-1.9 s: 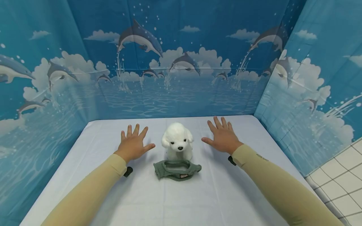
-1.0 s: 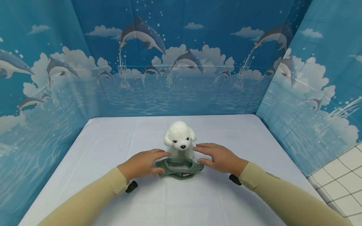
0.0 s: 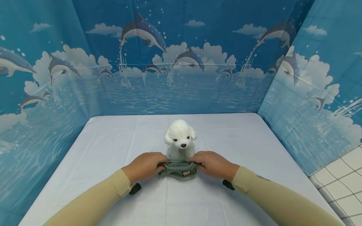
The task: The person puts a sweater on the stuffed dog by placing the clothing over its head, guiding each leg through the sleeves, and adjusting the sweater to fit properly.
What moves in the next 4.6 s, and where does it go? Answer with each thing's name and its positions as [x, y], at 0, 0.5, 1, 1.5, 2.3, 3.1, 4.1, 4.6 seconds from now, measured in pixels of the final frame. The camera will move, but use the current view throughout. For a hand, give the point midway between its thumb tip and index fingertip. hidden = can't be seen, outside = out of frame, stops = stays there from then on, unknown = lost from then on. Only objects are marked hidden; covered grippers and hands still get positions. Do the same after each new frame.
small green dog sweater: [180, 169] [180, 160] [181, 139] [180, 124] [178, 125] [179, 128] [179, 132] [178, 134]
left hand: [171, 168] [173, 160] [174, 142] [176, 126] [179, 124] [180, 125] [180, 129] [180, 131]
right hand: [197, 165] [201, 156] [203, 135] [199, 117] [192, 122] [191, 127] [190, 130] [190, 130]

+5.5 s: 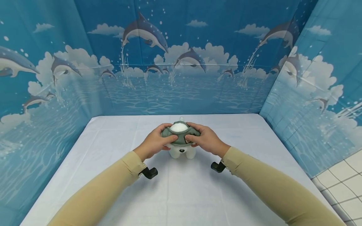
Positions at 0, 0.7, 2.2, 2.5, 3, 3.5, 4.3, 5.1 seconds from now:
small green dog sweater: [180, 136] [180, 138] [181, 147] [181, 149] stops
left hand: [182, 131] [179, 129] [179, 138] [178, 139] [180, 139] [181, 138] [181, 140] [177, 138]
right hand: [191, 129] [193, 128] [195, 137] [195, 137] [192, 138] [192, 137] [192, 138] [195, 134]

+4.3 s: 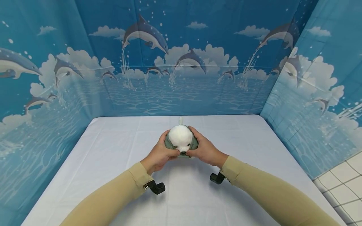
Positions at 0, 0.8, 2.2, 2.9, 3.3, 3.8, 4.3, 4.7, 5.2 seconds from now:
small green dog sweater: [182, 152] [181, 152] [181, 149] [193, 146] [195, 145] [194, 145] [195, 145] [196, 142] [196, 141]
left hand: [182, 141] [177, 139] [174, 141] [172, 141] [171, 141] [170, 141] [170, 138] [184, 127] [195, 137]
right hand: [193, 139] [195, 135] [198, 137] [201, 137] [203, 138] [203, 139] [203, 138] [204, 135] [203, 135]

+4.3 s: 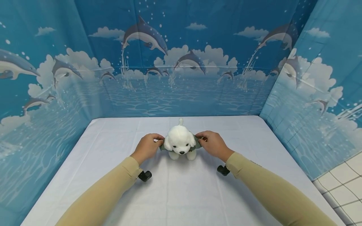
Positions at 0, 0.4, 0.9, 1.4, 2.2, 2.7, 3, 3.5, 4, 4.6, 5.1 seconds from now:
white stuffed dog: [181, 141] [181, 141] [184, 141] [183, 143] [177, 148] [176, 152] [176, 151] [177, 151] [180, 153] [178, 155] [178, 157]
small green dog sweater: [194, 146] [195, 143] [196, 142] [194, 142] [177, 149] [177, 149] [177, 149] [177, 149] [174, 151] stops
left hand: [170, 139] [184, 128] [194, 137] [189, 139] [168, 139] [166, 146] [166, 144] [178, 134] [185, 142] stops
right hand: [202, 139] [203, 135] [203, 136] [202, 137] [205, 140] [197, 153] [197, 153] [197, 150] [194, 153] [191, 149] [191, 150]

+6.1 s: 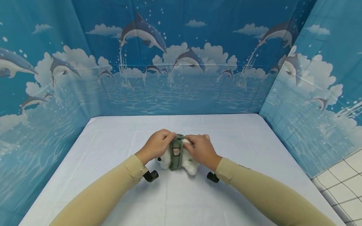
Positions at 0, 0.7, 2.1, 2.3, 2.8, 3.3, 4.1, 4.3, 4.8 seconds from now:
small green dog sweater: [176, 153] [176, 153] [175, 154] [176, 154] [178, 150] [179, 145] [179, 143] stops
left hand: [183, 137] [186, 141] [189, 141] [190, 144] [185, 144] [188, 147] stops
right hand: [188, 142] [189, 146] [190, 150] [190, 150] [192, 147] [190, 150] [191, 148] [191, 149] [189, 143]

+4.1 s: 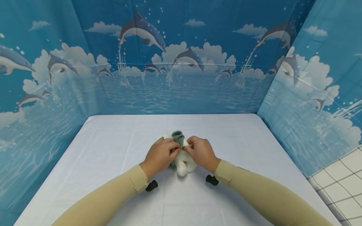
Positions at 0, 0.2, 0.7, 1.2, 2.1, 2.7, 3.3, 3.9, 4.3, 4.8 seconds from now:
small green dog sweater: [178, 142] [178, 142] [179, 141] [179, 142] [180, 146] [180, 147] [180, 147] [180, 149] stops
left hand: [186, 149] [186, 149] [186, 148] [185, 150] [185, 155] [184, 156] [184, 156] [184, 157] [180, 161] [177, 162]
right hand: [190, 147] [190, 148] [188, 142] [190, 148] [191, 147] [193, 152] [185, 141] [187, 146] [190, 139] [191, 137]

